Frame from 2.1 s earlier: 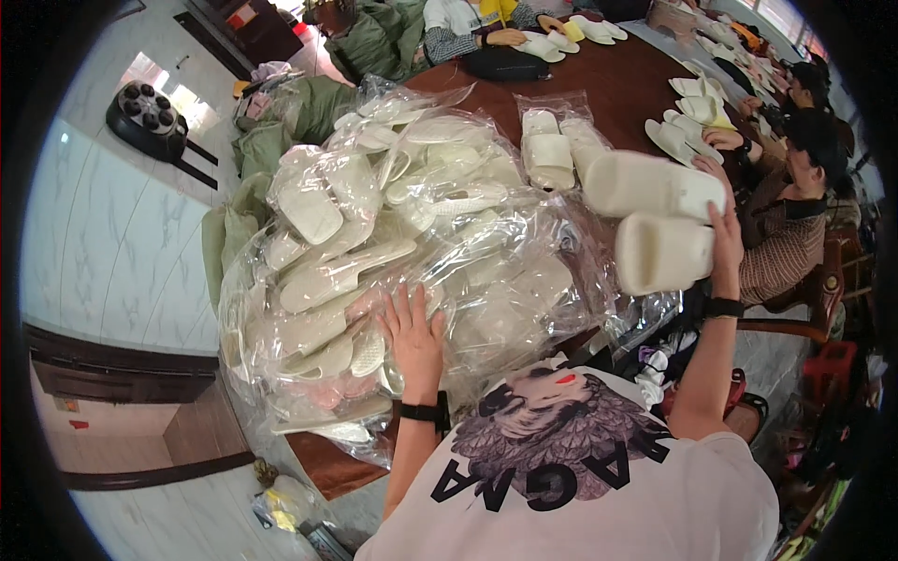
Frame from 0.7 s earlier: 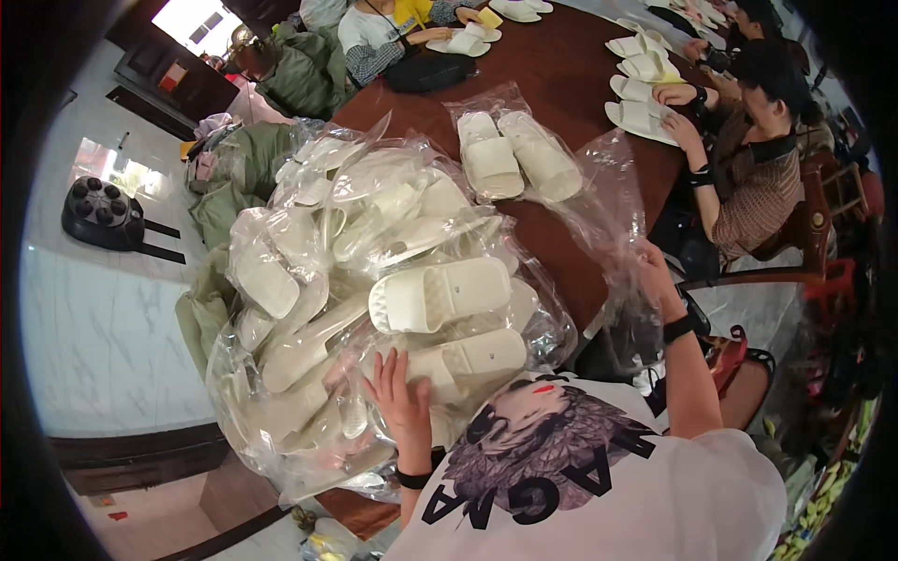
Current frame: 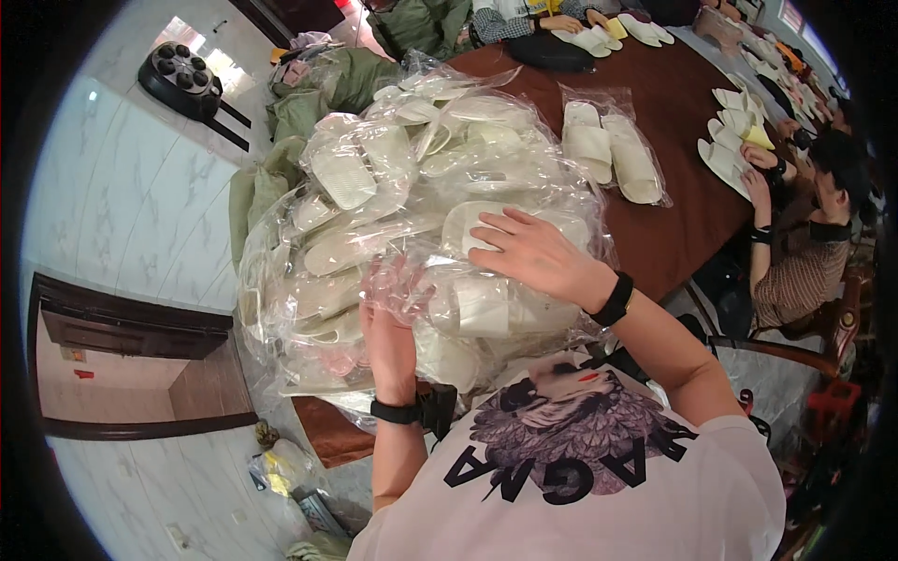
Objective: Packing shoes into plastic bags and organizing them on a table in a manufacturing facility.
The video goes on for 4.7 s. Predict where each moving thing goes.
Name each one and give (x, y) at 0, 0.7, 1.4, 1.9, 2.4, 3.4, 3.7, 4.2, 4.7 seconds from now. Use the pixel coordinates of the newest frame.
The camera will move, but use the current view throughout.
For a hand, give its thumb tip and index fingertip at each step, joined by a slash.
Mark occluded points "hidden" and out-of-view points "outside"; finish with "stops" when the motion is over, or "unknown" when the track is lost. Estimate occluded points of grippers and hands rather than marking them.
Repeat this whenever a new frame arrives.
bunch of empty clear plastic bags: (442, 273) (385, 251) (384, 266) (403, 282) (392, 285) (366, 299) (358, 293) (357, 290) (375, 284)
clear plastic slipper bag: (608, 143) (608, 139) (643, 158) (643, 158) (640, 160) (653, 77) (656, 37) outside (487, 121)
white slipper: (586, 142) (584, 135) (623, 152) (623, 152) (616, 154) (625, 80) (629, 59) (606, 109) (606, 109)
white slipper: (631, 158) (632, 154) (666, 172) (666, 172) (661, 170) (670, 101) (664, 52) (621, 97) (621, 97)
left hand: (371, 285)/(383, 257) (302, 312)/(295, 290) (312, 322)/(326, 297) (358, 341)/(372, 323) (352, 349)/(354, 334) (361, 371)/(366, 363) (367, 367)/(367, 358) (376, 364)/(368, 354) (381, 330)/(379, 318)
right hand: (498, 264)/(483, 251) (590, 160)/(585, 157) (574, 164)/(576, 161) (573, 225)/(567, 219) (637, 184)/(647, 156) (668, 16)/(672, 19) outside outside (427, 72)/(442, 75)

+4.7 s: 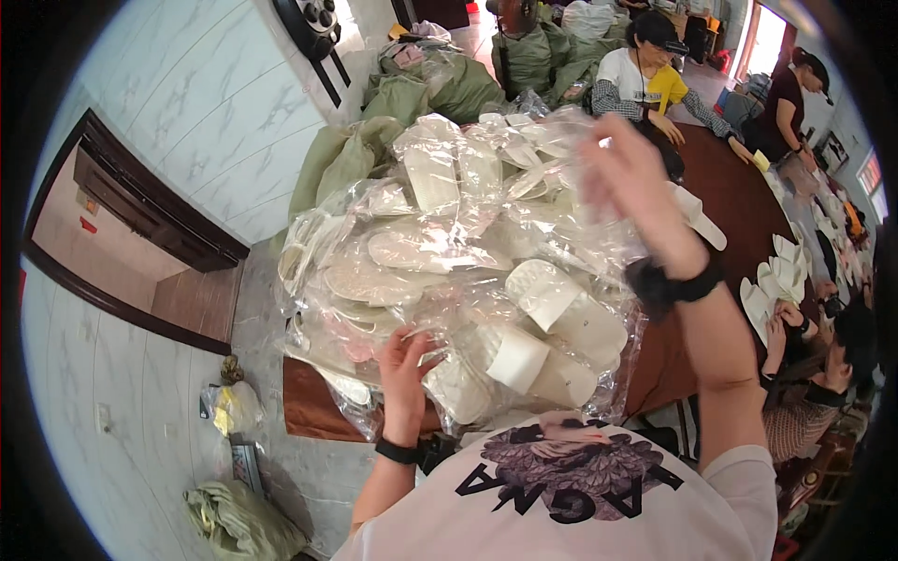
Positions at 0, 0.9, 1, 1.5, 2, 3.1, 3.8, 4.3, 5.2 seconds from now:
bunch of empty clear plastic bags: (428, 295) (383, 322) (383, 326) (383, 325) (430, 296) (512, 341) (374, 311) (391, 296) (473, 309)
clear plastic slipper bag: (550, 337) (550, 337) (550, 337) (557, 340) (672, 227) (542, 312) hidden hidden hidden
white slipper: (565, 309) (565, 309) (565, 309) (581, 308) (678, 247) (691, 256) stops
white slipper: (533, 365) (533, 365) (533, 365) (540, 372) (708, 284) (720, 281) stops
clear plastic slipper bag: (589, 196) (450, 293) hidden hidden hidden hidden hidden hidden hidden
clear plastic slipper bag: hidden hidden hidden hidden hidden hidden (581, 258) (694, 260) (744, 183)
white slipper: hidden hidden hidden hidden hidden hidden (578, 244) (703, 253) (730, 174)
white slipper: hidden hidden hidden hidden hidden hidden (583, 280) (680, 271) (718, 207)
left hand: (419, 339)/(420, 327) (358, 362)/(358, 352) (335, 370)/(341, 358) (334, 376)/(341, 363) (365, 356)/(371, 340) (410, 360)/(436, 354) (274, 392)/(275, 373) (304, 374)/(300, 360) (382, 351)/(386, 349)
right hand: (583, 145)/(589, 151) (516, 257)/(512, 235) (547, 249)/(546, 227) (514, 301)/(508, 285) (730, 188)/(733, 184) (440, 310)/(427, 301) (597, 244)/(593, 227) (719, 214)/(719, 207) (764, 110)/(770, 111)

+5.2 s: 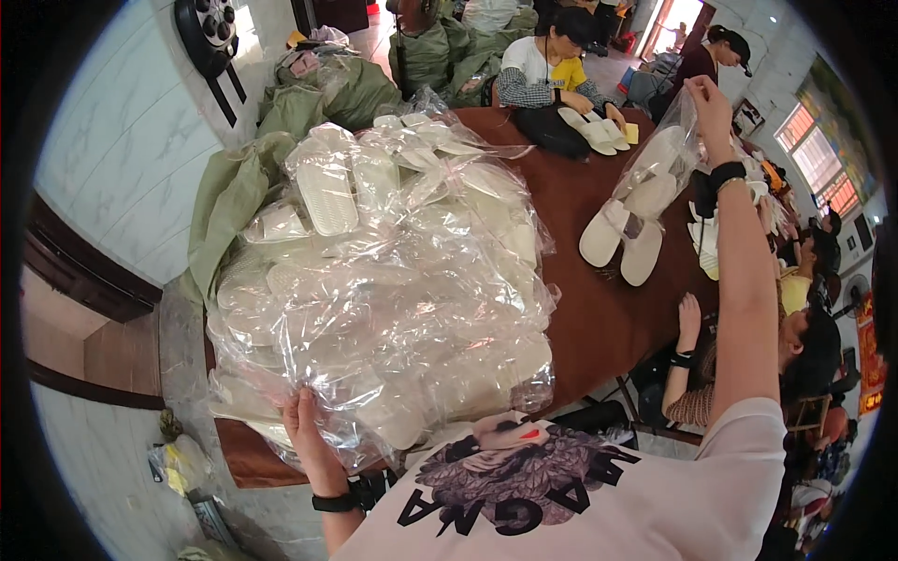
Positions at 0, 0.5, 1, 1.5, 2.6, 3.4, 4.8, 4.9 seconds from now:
bunch of empty clear plastic bags: (386, 330) (409, 332) (442, 337) (444, 311) (446, 316) (392, 337) (430, 347) (439, 337)
clear plastic slipper bag: (659, 157) (655, 136) (473, 228) (450, 286) hidden hidden hidden hidden
white slipper: (657, 157) (583, 217) stops
white slipper: (645, 195) (571, 261) stops
clear plastic slipper bag: hidden hidden hidden hidden hidden hidden (585, 184) (589, 208)
white slipper: hidden hidden hidden hidden hidden hidden (551, 171) (573, 183)
white slipper: hidden hidden hidden hidden hidden hidden (559, 189) (576, 212)
left hand: (302, 392)/(305, 389) (316, 391)/(319, 384) (362, 373)/(362, 354) (344, 378)/(354, 364) (338, 385)/(346, 371) (301, 393)/(306, 387) (325, 396)/(332, 389) (325, 394)/(333, 390)
right hand: (680, 85)/(686, 85) (687, 107)/(693, 105) (467, 327)/(448, 288) (371, 396)/(356, 353) (370, 386)/(367, 362) (460, 231)/(453, 224) (659, 195)/(655, 187) (638, 200)/(637, 193)

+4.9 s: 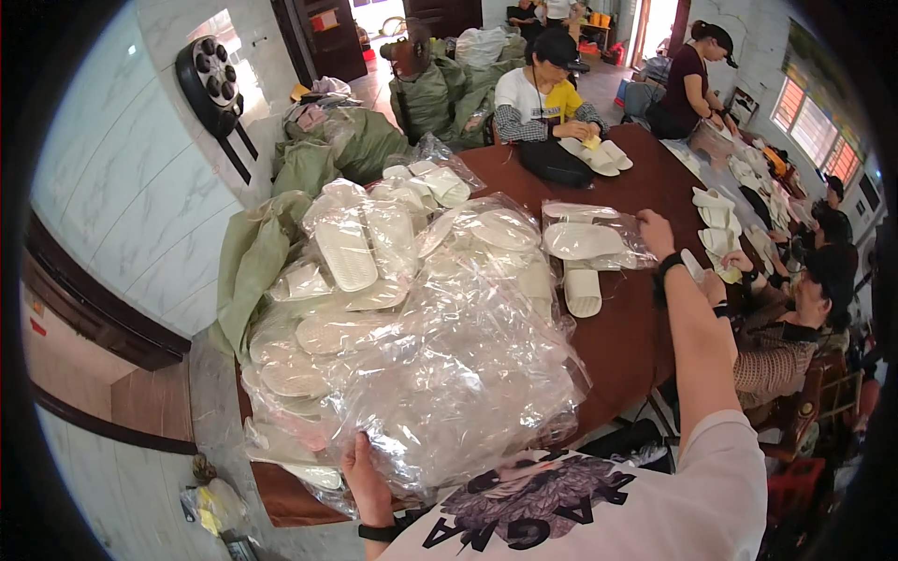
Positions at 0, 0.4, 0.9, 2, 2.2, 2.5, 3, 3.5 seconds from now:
bunch of empty clear plastic bags: (463, 379) (451, 388) (467, 380) (463, 379) (459, 377) (452, 389) (453, 397) (439, 417)
clear plastic slipper bag: (596, 236) (598, 238) (594, 196) (545, 235) (490, 278) (440, 304) (424, 382) hidden
white slipper: (579, 213) (583, 215) (604, 190) (596, 253) stops
white slipper: (584, 243) (596, 247) (584, 202) (637, 349) stops
left hand: (358, 437)/(365, 433) (358, 442)/(360, 438) (364, 434)/(371, 432) (368, 407)/(377, 401) (376, 403)/(384, 395) (369, 410)/(380, 400) (360, 415)/(382, 401) (366, 427)/(360, 415)
right hand: (642, 220)/(641, 213) (546, 237)/(548, 215) (599, 172)/(597, 169) unknown

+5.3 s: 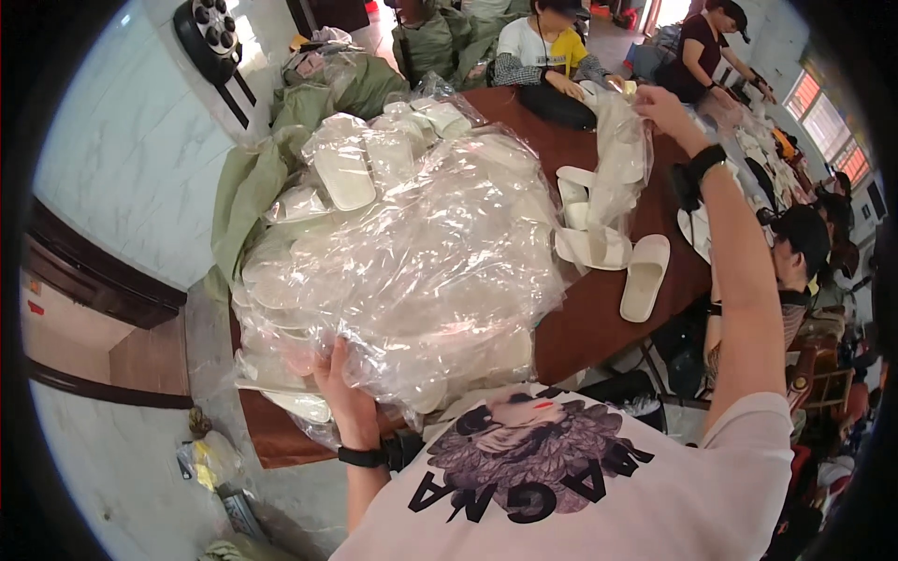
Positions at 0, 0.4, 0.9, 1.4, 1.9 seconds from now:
bunch of empty clear plastic bags: (435, 280) (422, 278) (415, 278) (417, 288) (235, 338)
clear plastic slipper bag: (617, 168) (594, 128) (465, 168) (437, 265) hidden
white slipper: (615, 175) (579, 194) (558, 209) stops
left hand: (338, 344)/(331, 331) (337, 337)/(333, 325) (330, 361)/(335, 343) (312, 372)/(315, 358) (377, 424)/(388, 412)
right hand: (634, 102)/(636, 99) (613, 45)/(612, 35) (363, 385)/(345, 355) (355, 394)/(335, 361) (500, 360)/(484, 331)

